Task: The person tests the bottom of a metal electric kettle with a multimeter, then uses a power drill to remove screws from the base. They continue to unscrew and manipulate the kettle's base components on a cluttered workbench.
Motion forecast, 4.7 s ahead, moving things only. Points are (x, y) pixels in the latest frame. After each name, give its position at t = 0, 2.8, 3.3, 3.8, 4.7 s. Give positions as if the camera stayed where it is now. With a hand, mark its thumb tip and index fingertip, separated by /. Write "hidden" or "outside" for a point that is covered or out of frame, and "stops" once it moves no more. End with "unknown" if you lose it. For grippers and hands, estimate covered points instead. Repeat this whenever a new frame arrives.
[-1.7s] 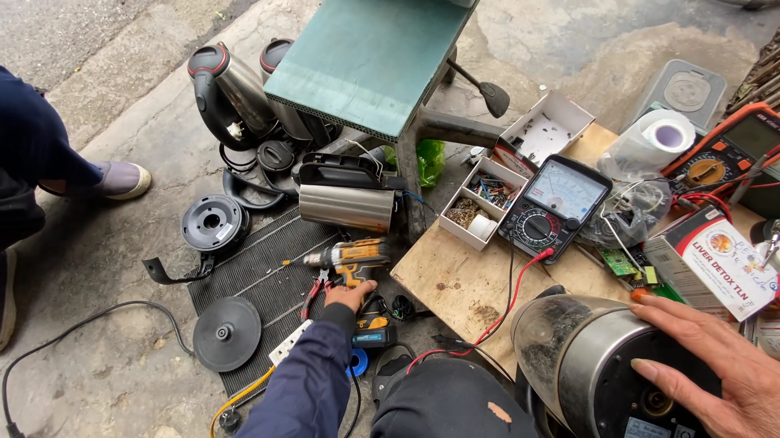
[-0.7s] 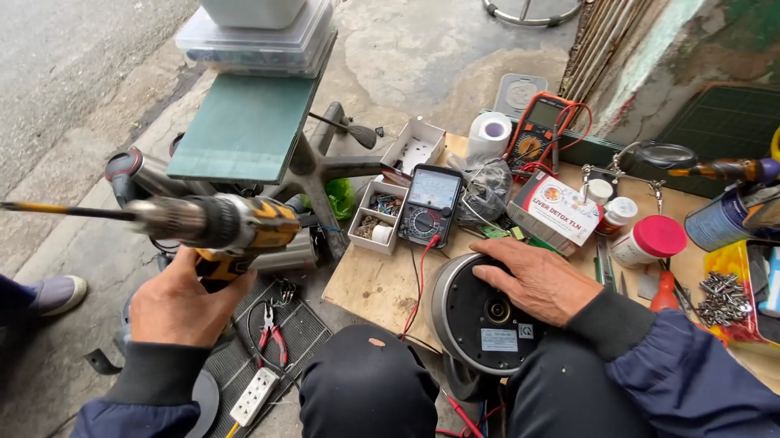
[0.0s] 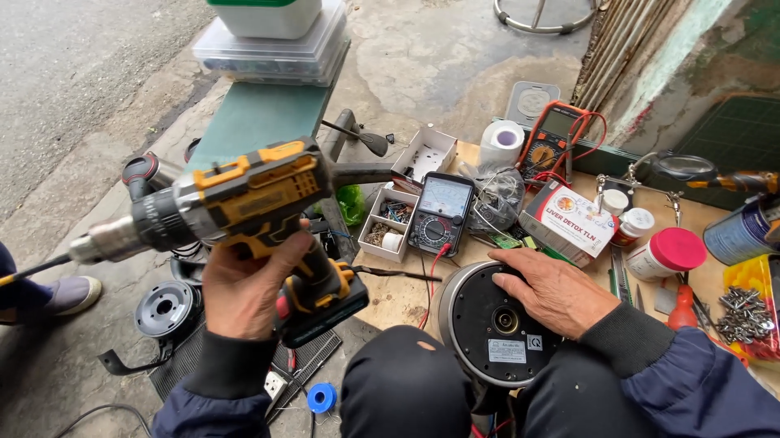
yellow and black cordless drill: (250, 207) hidden hidden (674, 344) (690, 364)
electric kettle with black base: (497, 321) (471, 314) (476, 311) stops
left hand: (313, 244)/(276, 212) (448, 274)/(444, 256) (458, 283)/(457, 255) (477, 308)/(470, 289) (476, 295)/(468, 294)

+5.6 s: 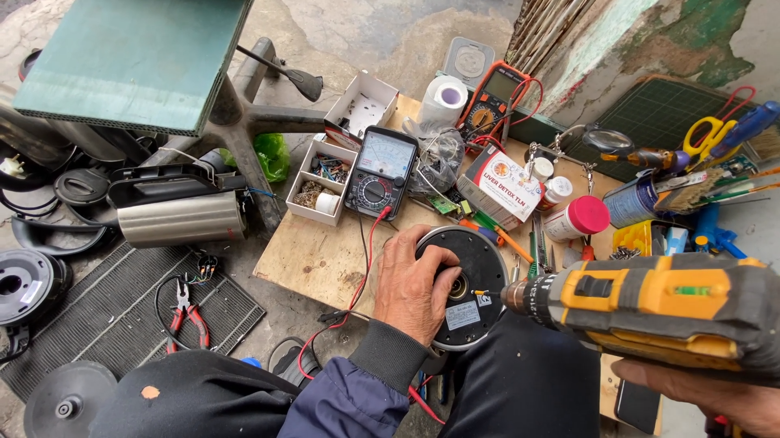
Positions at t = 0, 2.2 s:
electric kettle with black base: (456, 288) (433, 269)
right hand: (619, 369)/(601, 286) (681, 304)/(657, 288)

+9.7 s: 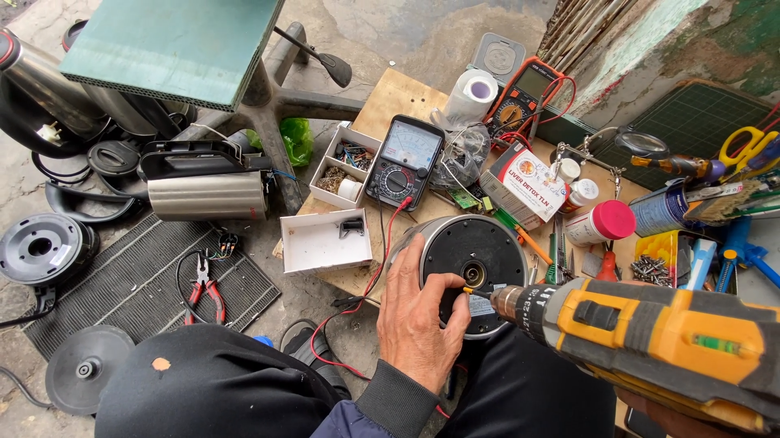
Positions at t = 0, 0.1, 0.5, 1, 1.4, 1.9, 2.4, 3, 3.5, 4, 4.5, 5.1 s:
yellow and black cordless drill: hidden hidden (651, 321) (681, 320) (677, 312) (675, 318) (660, 275) (662, 276) (639, 280) (637, 295) (643, 295) (638, 292)
electric kettle with black base: (466, 276) (464, 276) (468, 276) (468, 281) (469, 287) (479, 287) (462, 262) (465, 259) (456, 262) (456, 262) (448, 266) (447, 269)
left hand: (456, 296)/(456, 287) (456, 296)/(454, 285) (457, 295)/(456, 289) (462, 290)/(453, 297) (467, 293)/(462, 293) (472, 260)/(458, 272) (457, 233)/(450, 237) (453, 229)/(455, 234) (331, 212)/(326, 217) (351, 209)/(346, 195) (440, 259)/(431, 227) (437, 257)/(432, 236)

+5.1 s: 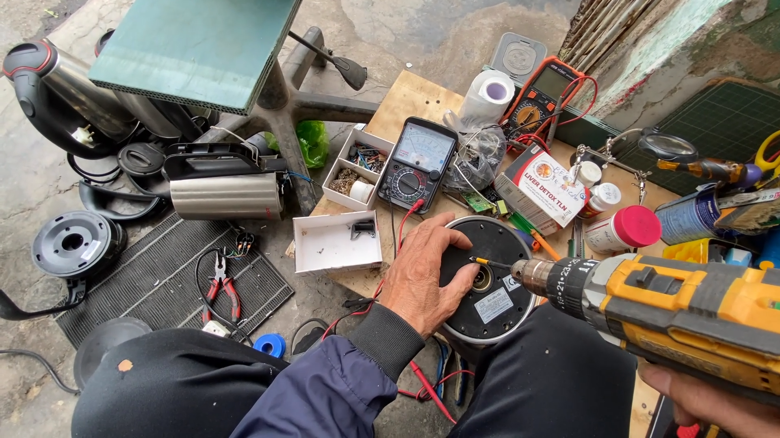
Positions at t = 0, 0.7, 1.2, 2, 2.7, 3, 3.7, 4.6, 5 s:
yellow and black cordless drill: (682, 310) (676, 242) (639, 278) (607, 308) stops
electric kettle with black base: (479, 280) (482, 282) (482, 281) (476, 285) (476, 294) (481, 293) (481, 294) (445, 273) (462, 281)
left hand: (470, 269)/(465, 247) (474, 270)/(475, 257) (472, 256)/(467, 254) (370, 226)/(362, 213) (455, 259)/(466, 238) (475, 262)/(477, 242) (472, 262)/(472, 244) (394, 257)/(392, 226) (418, 260)/(412, 229)
right hand: (643, 365)/(660, 381) (636, 314)/(628, 308) unknown

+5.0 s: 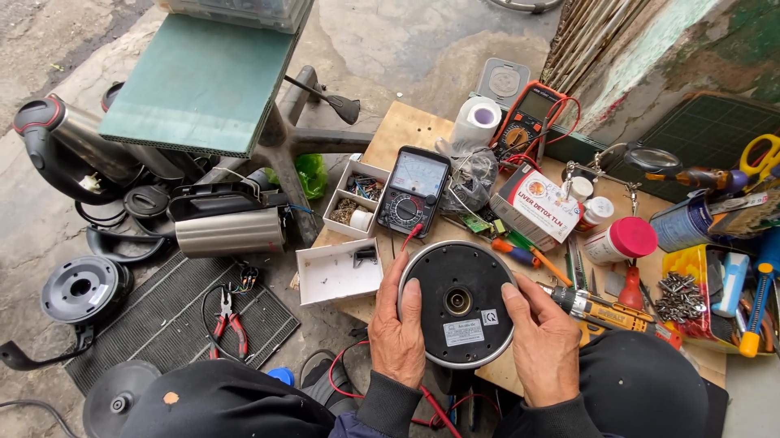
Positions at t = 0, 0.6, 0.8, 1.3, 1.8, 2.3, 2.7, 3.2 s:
electric kettle with black base: (458, 303) (457, 303) (458, 303) (453, 299) (460, 300) (460, 290) stops
left hand: (409, 285)/(403, 253) (395, 280)/(404, 250) (397, 280)/(405, 252) (400, 277)/(408, 250) (398, 277)/(410, 251) (398, 270)/(409, 245) (402, 265)/(411, 242) (402, 265)/(410, 244)
right hand: (507, 291)/(514, 275) (521, 290)/(513, 272) (519, 277)/(510, 256) (494, 267)/(477, 225) (479, 245)/(467, 234) (552, 260)/(541, 249) (600, 293)/(587, 284) (594, 289)/(582, 283)

